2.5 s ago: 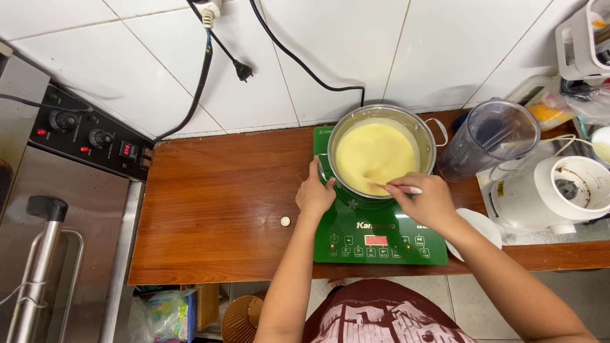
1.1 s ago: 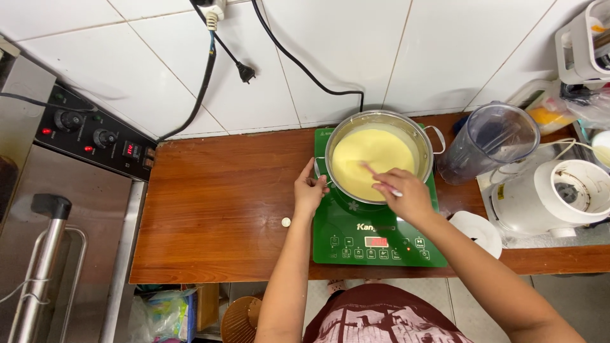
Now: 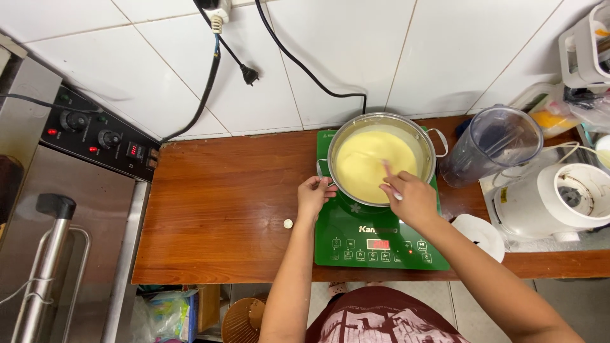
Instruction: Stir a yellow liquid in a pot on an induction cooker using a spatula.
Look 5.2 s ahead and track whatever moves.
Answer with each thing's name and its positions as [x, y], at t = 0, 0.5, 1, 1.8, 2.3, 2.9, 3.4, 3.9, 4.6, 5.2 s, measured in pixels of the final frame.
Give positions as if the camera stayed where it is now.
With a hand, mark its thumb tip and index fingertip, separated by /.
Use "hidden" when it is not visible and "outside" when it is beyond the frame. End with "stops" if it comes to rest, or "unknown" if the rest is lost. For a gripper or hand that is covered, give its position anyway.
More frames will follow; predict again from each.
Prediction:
pink silicone spatula: [391, 178] [395, 180] [398, 182] [379, 176] [372, 184] [371, 191] [398, 119] [429, 108] [440, 132] [371, 180]
right hand: [384, 188]/[386, 184] [388, 188]/[391, 186] [391, 189]/[394, 189] [379, 183]/[377, 179] [370, 186]/[370, 182] [368, 195]/[367, 192] [397, 122]/[398, 113] [432, 103]/[432, 102] [443, 122]/[444, 128] [372, 169]/[375, 182]

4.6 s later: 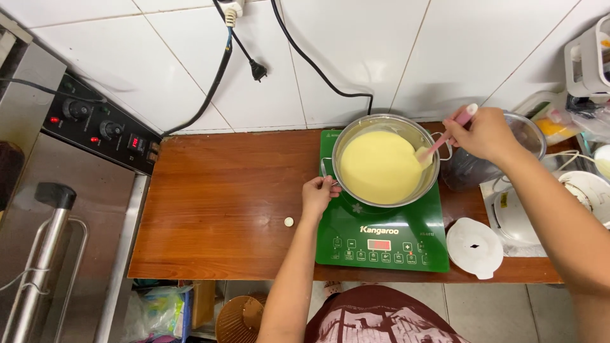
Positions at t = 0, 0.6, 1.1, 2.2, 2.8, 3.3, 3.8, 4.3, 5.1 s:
pink silicone spatula: [446, 134] [376, 181] [370, 134] [416, 181] [379, 204] [388, 164] [388, 198] [404, 174] [396, 210]
right hand: [450, 125]/[450, 131] [377, 170]/[380, 184] [363, 128]/[371, 131] [427, 173]/[424, 177] [376, 206]/[372, 205] [384, 168]/[384, 166] [385, 202]/[382, 201] [400, 183]/[401, 181] [392, 215]/[392, 213]

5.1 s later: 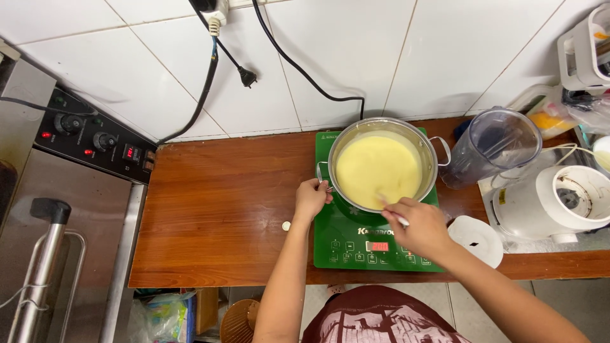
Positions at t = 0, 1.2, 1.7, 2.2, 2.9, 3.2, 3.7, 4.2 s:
pink silicone spatula: [392, 209] [396, 192] [396, 192] [378, 141] [438, 133] [430, 177] [359, 177] [408, 131]
left hand: [324, 184]/[330, 191] [326, 183]/[331, 190] [325, 183]/[331, 189] [327, 172]/[325, 174] stops
right hand: [387, 214]/[388, 212] [390, 199]/[392, 197] [389, 200]/[391, 198] [383, 142]/[382, 135] [442, 122]/[445, 130] [438, 166]/[439, 170] [358, 178]/[353, 188] [400, 127]/[410, 132]

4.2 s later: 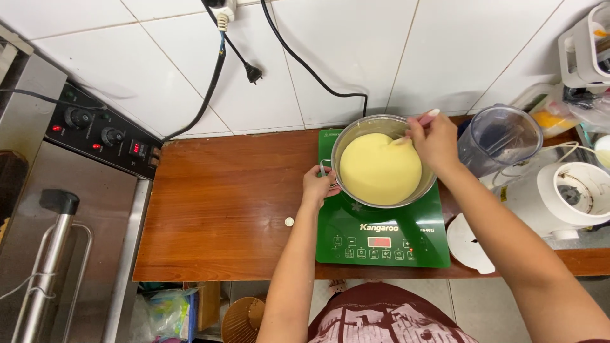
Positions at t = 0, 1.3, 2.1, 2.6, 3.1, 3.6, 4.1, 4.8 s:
pink silicone spatula: [415, 129] [393, 182] [384, 201] [397, 194] [396, 187] [396, 185] [391, 182] [392, 191]
right hand: [407, 124]/[416, 129] [390, 184]/[394, 180] [380, 207]/[378, 202] [387, 197]/[391, 197] [387, 190]/[392, 189] [386, 186]/[390, 185] [384, 189]/[387, 184] [382, 194]/[386, 195]

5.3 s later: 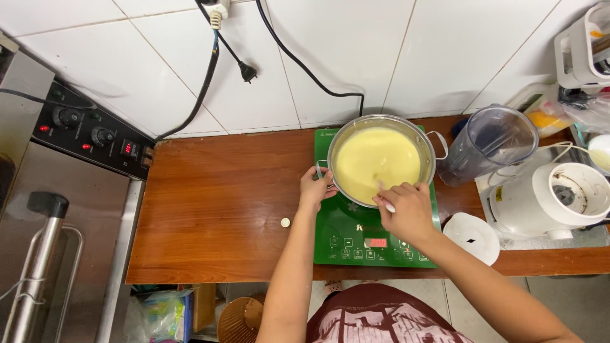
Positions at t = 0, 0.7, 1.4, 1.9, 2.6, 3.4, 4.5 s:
pink silicone spatula: [384, 195] [375, 192] [388, 180] [385, 190] [416, 192] stops
right hand: [377, 199]/[379, 197] [371, 197]/[370, 195] [383, 184]/[382, 180] [380, 196]/[378, 192] [409, 200]/[406, 197] [402, 200]/[399, 197] [402, 198]/[402, 196]

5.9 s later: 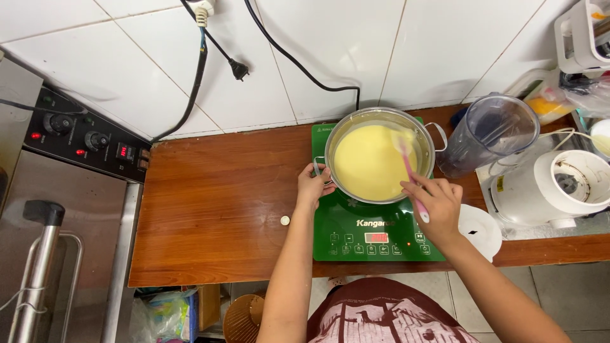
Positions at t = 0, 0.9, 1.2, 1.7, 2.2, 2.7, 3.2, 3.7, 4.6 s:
pink silicone spatula: [412, 178] [418, 174] [406, 184] [423, 152] [439, 135] [378, 183] [391, 138] [391, 129] [425, 166]
right hand: [404, 188]/[400, 184] [411, 185]/[407, 182] [400, 194]/[396, 191] [421, 156]/[423, 152] [440, 123]/[440, 131] [384, 170]/[387, 188] [387, 137]/[389, 137] [387, 127]/[392, 130] [429, 154]/[426, 162]

